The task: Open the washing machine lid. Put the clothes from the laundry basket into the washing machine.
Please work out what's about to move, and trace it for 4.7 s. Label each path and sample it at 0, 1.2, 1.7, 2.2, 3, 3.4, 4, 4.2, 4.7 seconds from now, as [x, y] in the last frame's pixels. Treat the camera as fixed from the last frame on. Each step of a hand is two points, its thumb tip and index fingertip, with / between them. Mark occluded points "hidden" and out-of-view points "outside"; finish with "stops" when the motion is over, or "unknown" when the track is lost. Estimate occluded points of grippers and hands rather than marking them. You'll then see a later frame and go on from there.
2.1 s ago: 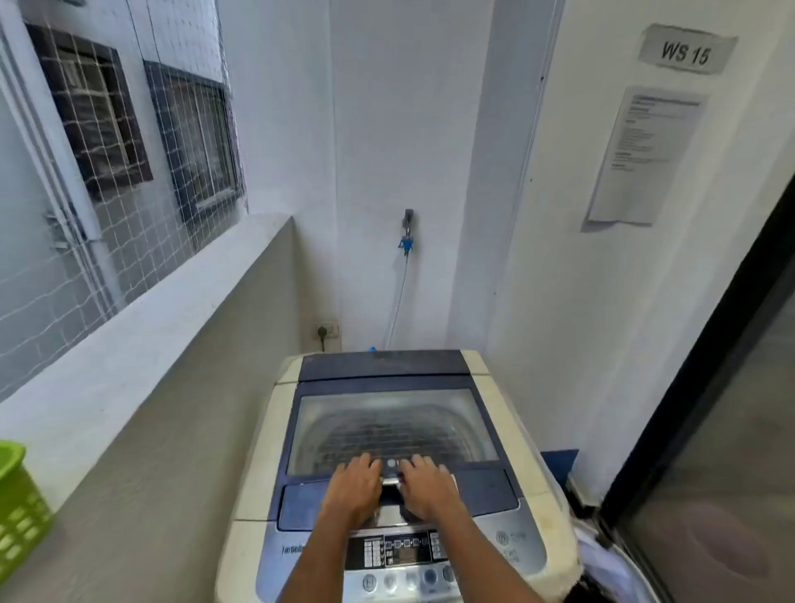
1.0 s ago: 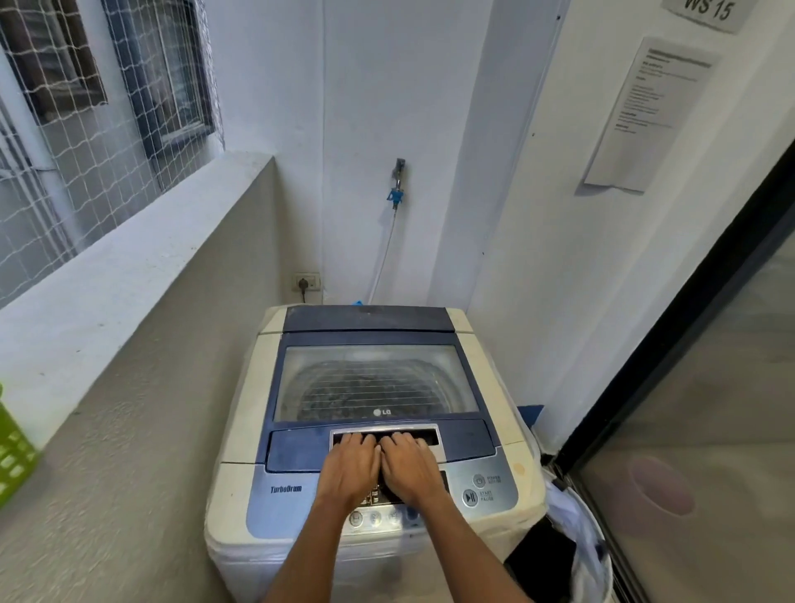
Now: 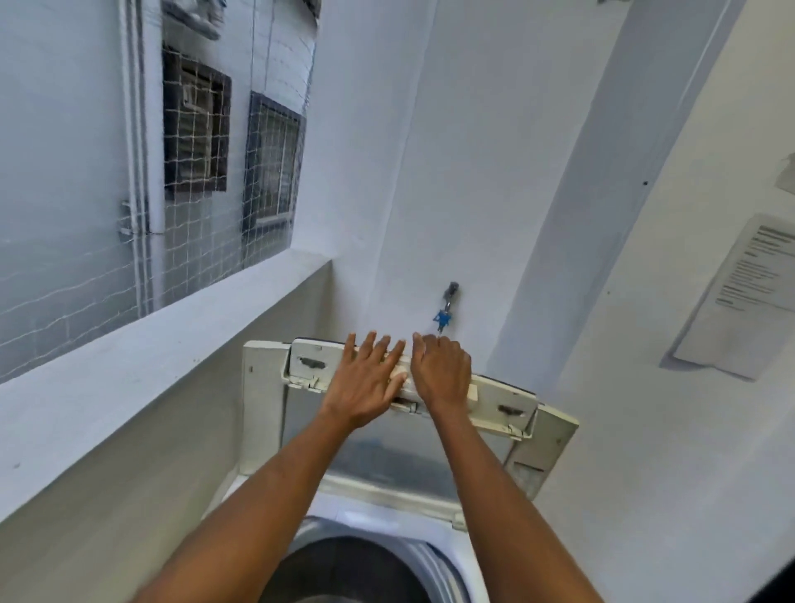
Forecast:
washing machine lid: [395, 441] [454, 477] stops
left hand: [404, 369]/[400, 335] outside outside outside outside [685, 574]/[678, 574] outside outside [792, 548]/[771, 522]
right hand: [420, 335]/[427, 342] outside outside outside outside outside outside outside/[787, 586] outside

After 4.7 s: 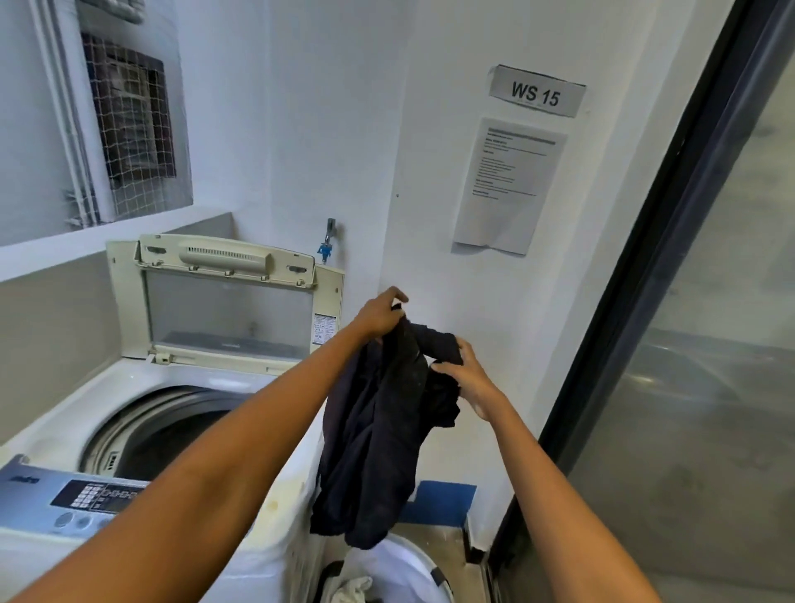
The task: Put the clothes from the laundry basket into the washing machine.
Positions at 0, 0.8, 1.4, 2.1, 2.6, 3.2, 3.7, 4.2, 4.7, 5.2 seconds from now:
black pants: [379, 429] [428, 370] [374, 429] [383, 400] [363, 388] [324, 365] [240, 342] [183, 290] [184, 409] [200, 468]
left hand: [399, 308]/[403, 301] [378, 370]/[387, 369] [441, 291]/[447, 288] [332, 262]/[348, 256] [333, 289]/[314, 280] [299, 211]/[295, 220] [175, 228]/[163, 241] [145, 289]/[146, 309] [170, 371]/[181, 348] [179, 428]/[179, 422]
right hand: [432, 363]/[445, 340] [463, 284]/[468, 278] [420, 322]/[428, 276] [449, 354]/[450, 338] [434, 273]/[445, 273] [308, 320]/[343, 267] [272, 339]/[264, 337] [227, 214]/[230, 192] [203, 340]/[197, 329] [206, 428]/[207, 418]

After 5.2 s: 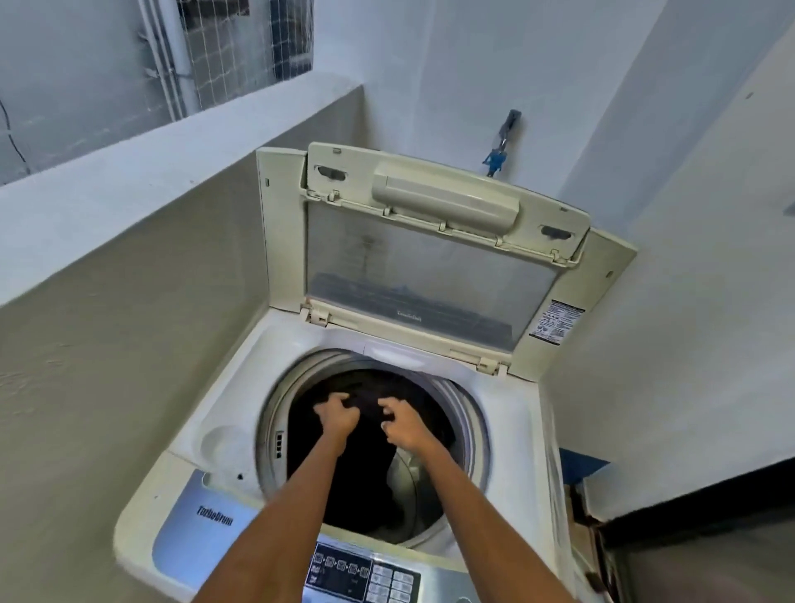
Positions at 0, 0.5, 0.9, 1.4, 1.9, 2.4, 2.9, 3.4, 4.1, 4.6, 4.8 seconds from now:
dark grey T-shirt: hidden hidden outside outside outside outside outside outside outside [592, 441] [495, 367]
left hand: [350, 416]/[345, 401] [400, 396]/[413, 400] [612, 474]/[625, 489] outside outside [597, 545]/[606, 552] outside outside/[786, 388] outside [563, 219]/[538, 193] [426, 285]/[411, 255]
right hand: [385, 425]/[378, 404] [426, 414]/[416, 406] [633, 488]/[617, 483] outside outside outside outside outside outside [590, 332]/[570, 322] [561, 303]/[549, 290]

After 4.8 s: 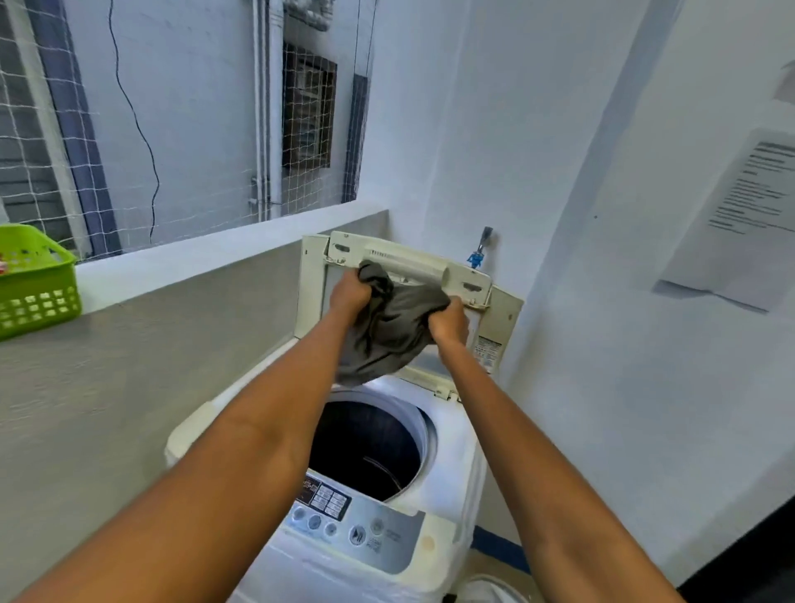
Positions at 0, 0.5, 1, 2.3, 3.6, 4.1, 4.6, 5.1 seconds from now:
dark grey T-shirt: [391, 326] [357, 430] [347, 482] stops
white shirt: hidden hidden hidden outside [625, 502] [609, 528] [601, 473] [585, 433]
left hand: [366, 288]/[365, 278] [328, 355]/[335, 357] [388, 390]/[393, 406] outside [659, 432]/[628, 402] [591, 409]/[584, 390] [559, 328]/[566, 328] [589, 290]/[600, 318]
right hand: [441, 306]/[442, 304] [401, 397]/[392, 392] [387, 428]/[381, 419] outside [735, 398]/[723, 395] [695, 417]/[704, 406] [693, 375]/[709, 373] [587, 388]/[616, 349]

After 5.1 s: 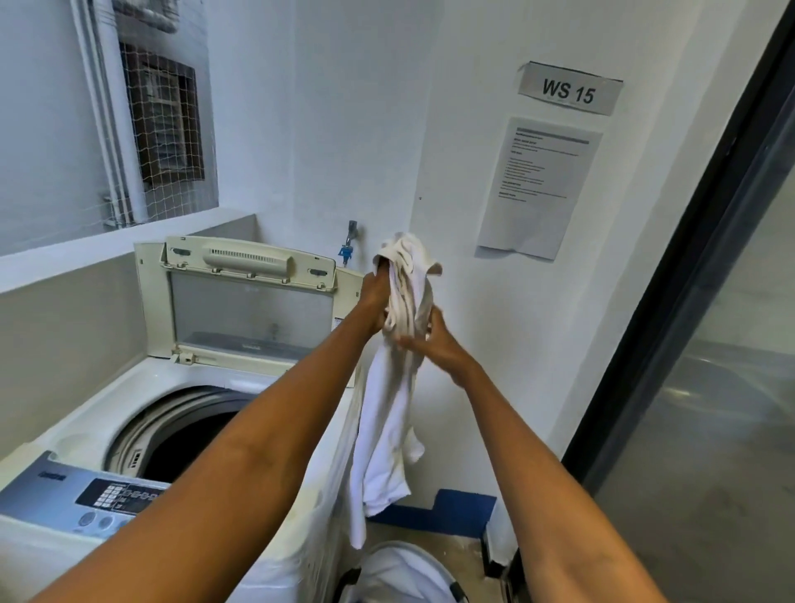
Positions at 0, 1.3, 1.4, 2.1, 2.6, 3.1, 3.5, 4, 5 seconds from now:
white shirt: [395, 373] [226, 430] [223, 439] [245, 498] [245, 498] hidden hidden hidden hidden
blue plaid shirt: outside outside outside outside outside outside outside outside [459, 425]
left hand: [386, 254]/[404, 278] [215, 373]/[214, 370] [219, 381]/[226, 398] [279, 384]/[295, 398] [423, 553]/[428, 560] outside outside outside [444, 295]/[446, 308]
right hand: [392, 336]/[422, 302] [240, 383]/[245, 376] [233, 404]/[241, 397] [297, 405]/[289, 403] [425, 561]/[417, 567] outside outside outside [503, 274]/[510, 269]

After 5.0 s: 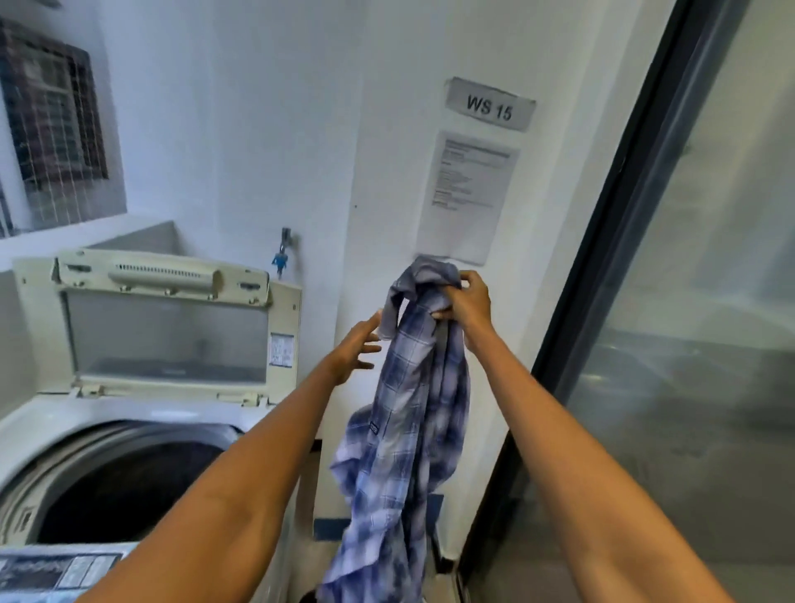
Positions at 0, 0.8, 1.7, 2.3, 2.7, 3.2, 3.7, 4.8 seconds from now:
blue plaid shirt: [404, 435] [362, 419] [365, 410] [344, 447] [358, 425] [376, 424] [362, 416] [317, 384]
left hand: [383, 309]/[386, 320] [385, 256]/[382, 262] [333, 334]/[314, 309] [383, 291]/[363, 274] [349, 299]/[356, 303] [349, 337]/[347, 336] [374, 255]/[381, 260] [219, 297]/[202, 320]
right hand: [439, 286]/[445, 280] [367, 328]/[378, 311] [427, 310]/[438, 318] [375, 303]/[378, 309] [372, 309]/[381, 282] [408, 266]/[415, 260] [390, 250]/[391, 248] [321, 247]/[318, 251]

